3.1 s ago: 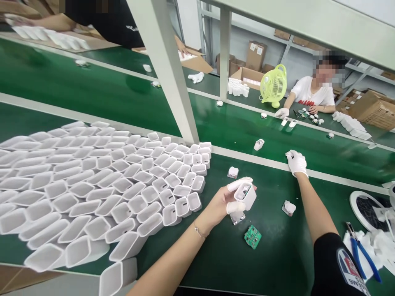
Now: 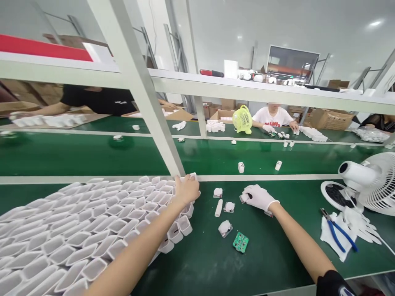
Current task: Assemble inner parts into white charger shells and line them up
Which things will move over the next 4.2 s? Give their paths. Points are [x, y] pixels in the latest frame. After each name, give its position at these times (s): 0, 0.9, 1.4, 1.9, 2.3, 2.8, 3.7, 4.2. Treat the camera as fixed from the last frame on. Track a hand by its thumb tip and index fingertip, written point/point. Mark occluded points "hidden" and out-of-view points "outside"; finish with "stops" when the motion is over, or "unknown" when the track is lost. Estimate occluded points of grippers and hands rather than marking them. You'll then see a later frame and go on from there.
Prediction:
white charger shell: [192, 178] [229, 179] [230, 183] [234, 186] stops
white-capped circuit module: [244, 197] [263, 167] [238, 187] [236, 185] [236, 184] [236, 184] [238, 183] [237, 187]
left hand: [212, 179]/[209, 177] [238, 181]/[226, 174] [234, 179]/[235, 170] [233, 179]/[237, 173] [235, 178]/[237, 173] [234, 179]/[238, 173] stops
right hand: [248, 202]/[243, 196] [262, 172]/[265, 163] [240, 191]/[241, 183] [239, 188]/[239, 183] [241, 186]/[239, 184] unknown

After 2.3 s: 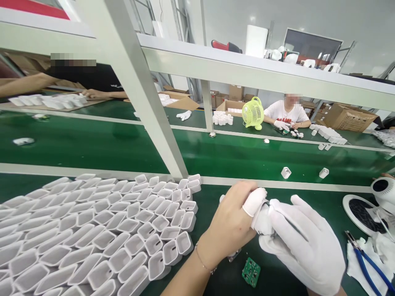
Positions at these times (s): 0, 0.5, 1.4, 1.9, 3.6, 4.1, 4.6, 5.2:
white charger shell: [259, 217] [260, 218] [259, 220] [257, 222] [256, 222] [257, 222] [267, 215] [264, 209]
white-capped circuit module: [265, 220] [267, 222] [271, 225] [268, 227] hidden [263, 227] [271, 218] [266, 211]
left hand: [259, 204]/[264, 198] [259, 206]/[266, 199] [260, 208]/[266, 200] [259, 211]/[265, 203] [256, 209]/[263, 202] [261, 211]/[264, 204] [262, 205]/[267, 198] [263, 207]/[266, 197]

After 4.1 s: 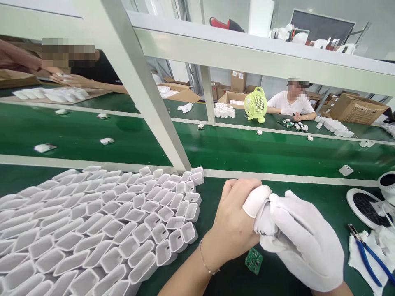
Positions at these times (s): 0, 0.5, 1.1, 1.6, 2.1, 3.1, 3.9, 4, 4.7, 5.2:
white charger shell: [261, 217] [276, 211] [274, 205] [268, 205] [272, 205] [263, 206] [278, 164] [277, 168] [292, 182] [292, 182]
white charger shell: [189, 232] [189, 232] [189, 232] [189, 232] [189, 232] [189, 232] hidden hidden [190, 232] [223, 246]
white-capped circuit module: [267, 220] [276, 212] [270, 205] [264, 203] [263, 203] [260, 204] hidden hidden hidden hidden
white-capped circuit module: hidden hidden hidden hidden hidden hidden hidden [240, 216] [246, 226] [250, 250]
left hand: [265, 205]/[268, 198] [266, 199]/[271, 192] [267, 200]/[270, 191] [274, 200]/[272, 192] [265, 205]/[273, 198] [274, 221]/[269, 209] [239, 204]/[233, 175] [213, 217]/[211, 196] [186, 250]/[185, 257] [223, 256]/[220, 234]
right hand: [263, 230]/[254, 219] [269, 219]/[274, 172] [269, 199]/[259, 164] [263, 190]/[253, 171] [260, 200]/[255, 178] [275, 195]/[274, 207] [278, 164]/[277, 156] [277, 167]/[277, 158] [248, 219]/[243, 206] [255, 227]/[254, 211]

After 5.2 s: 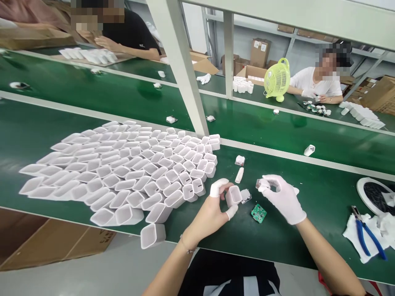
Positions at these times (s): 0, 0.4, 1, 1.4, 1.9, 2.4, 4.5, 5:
white charger shell: [233, 196] [244, 204] [246, 198] [252, 199] [262, 199] [268, 200] [353, 131] [353, 131]
white-capped circuit module: [263, 186] [255, 202] [256, 194] [261, 191] [267, 192] hidden hidden hidden
white-capped circuit module: [211, 118] [211, 118] [211, 118] [211, 118] [211, 118] [211, 118] [269, 134] [274, 137]
left hand: [233, 203]/[232, 186] [241, 212]/[249, 189] [241, 211]/[248, 187] [247, 214]/[252, 189] [257, 216]/[262, 197] [258, 215]/[266, 194] unknown
right hand: [262, 188]/[262, 177] [251, 218]/[256, 217] [250, 212]/[253, 208] [252, 219]/[248, 196] [261, 197]/[251, 191] [259, 207]/[255, 192] [269, 133]/[273, 133] [273, 140]/[279, 130]

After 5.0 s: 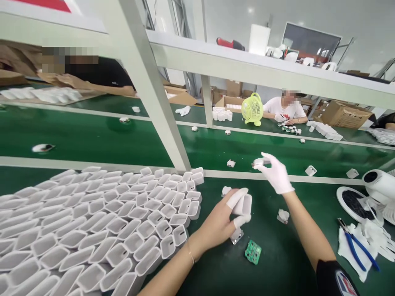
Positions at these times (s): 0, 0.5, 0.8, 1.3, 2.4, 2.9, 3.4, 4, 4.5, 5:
white charger shell: [243, 205] [255, 192] [258, 185] [261, 185] [265, 183] [262, 183] [259, 184] [264, 187] [267, 186] [253, 171]
white-capped circuit module: [257, 164] [263, 201] [264, 196] [263, 203] [286, 192] [270, 197] [265, 198] [262, 201] hidden hidden
left hand: [243, 216]/[247, 193] [253, 214]/[257, 188] [250, 207]/[258, 187] [261, 211]/[262, 189] [260, 211]/[262, 190] [260, 213]/[260, 193] [257, 212]/[260, 193] [260, 209]/[262, 190] [255, 204]/[263, 188] [241, 165]/[251, 168]
right hand: [257, 167]/[261, 157] [260, 214]/[260, 200] [260, 208]/[261, 199] [253, 198]/[247, 179] [283, 207]/[289, 180] [269, 221]/[263, 222] [259, 215]/[267, 222] [254, 193]/[245, 182] [254, 199]/[246, 186] [291, 167]/[292, 168]

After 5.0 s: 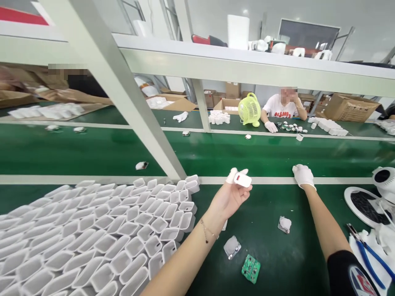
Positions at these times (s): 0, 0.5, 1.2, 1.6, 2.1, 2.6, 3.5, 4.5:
white charger shell: [243, 179] [250, 169] [263, 185] stops
white charger shell: hidden hidden hidden hidden hidden hidden [197, 188] [253, 208]
white-capped circuit module: [278, 192] [278, 192] [278, 192] [278, 192] [278, 192] [280, 192] [281, 192] [286, 214]
small white oblong piece: [225, 224] [225, 224] [225, 224] [225, 224] [271, 224] [271, 207] [214, 200] [214, 200]
left hand: [235, 171]/[246, 173] [248, 166]/[249, 160] [291, 208]/[287, 216] [298, 231]/[290, 227] [267, 225]/[266, 222] [265, 205]/[262, 206] [196, 192]/[199, 188] [267, 228]/[266, 187]
right hand: [293, 167]/[294, 168] [285, 185]/[286, 175] [283, 172]/[290, 162] [301, 174]/[283, 163] [288, 189]/[287, 183] [282, 194]/[283, 187] [281, 192]/[282, 186] [310, 211]/[283, 192]

